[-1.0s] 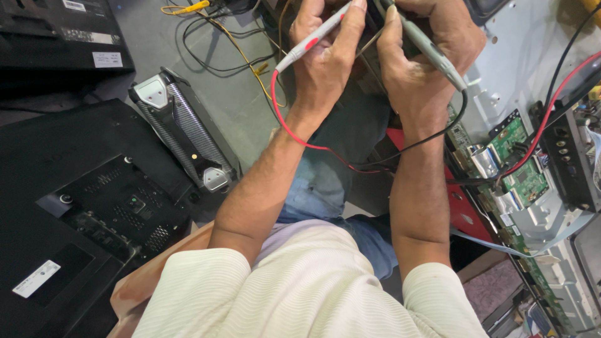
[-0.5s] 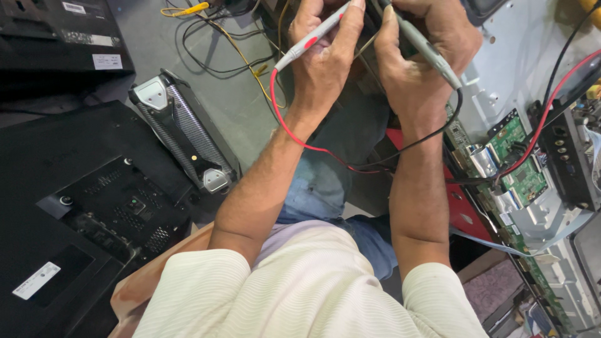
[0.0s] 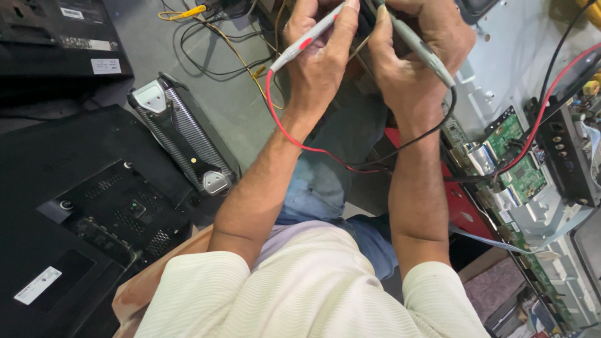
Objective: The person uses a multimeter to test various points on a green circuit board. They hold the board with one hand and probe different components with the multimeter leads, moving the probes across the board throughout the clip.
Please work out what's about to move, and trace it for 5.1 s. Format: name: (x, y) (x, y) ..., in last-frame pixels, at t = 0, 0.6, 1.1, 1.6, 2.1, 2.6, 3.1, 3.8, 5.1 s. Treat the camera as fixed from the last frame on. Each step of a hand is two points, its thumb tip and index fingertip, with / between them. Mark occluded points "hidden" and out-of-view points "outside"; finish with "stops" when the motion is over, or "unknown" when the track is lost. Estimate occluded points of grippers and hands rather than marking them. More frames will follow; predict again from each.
grey multimeter probe with red lead: (307, 40) (291, 43) (298, 41) (305, 39) (307, 40) (301, 42) (311, 44) (257, 32) (360, 88)
grey multimeter probe with black lead: (416, 44) (407, 53) (416, 51) (420, 48) (420, 49) (457, 55) (459, 79) (476, 102) (469, 122)
left hand: (352, 5)/(352, 2) (340, 7)/(336, 8) (346, 8)/(337, 22) (353, 5)/(348, 14) (355, 7)/(352, 16) (350, 5)/(347, 9) (359, 8)/(356, 23) (307, 2)/(312, 18) (398, 56)/(389, 51)
right hand: (380, 7)/(391, 4) (372, 13)/(385, 10) (381, 18)/(389, 15) (383, 13)/(395, 10) (382, 11)/(395, 11) (419, 5)/(427, 8) (440, 38)/(452, 22) (459, 59)/(470, 46) (466, 89)/(482, 63)

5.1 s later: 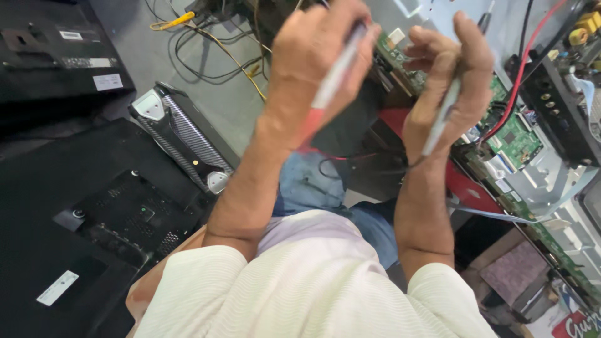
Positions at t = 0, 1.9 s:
grey multimeter probe with red lead: (337, 71) (450, 19)
grey multimeter probe with black lead: (453, 92) (448, 81)
right hand: (444, 58)/(458, 28) (444, 24)/(447, 20)

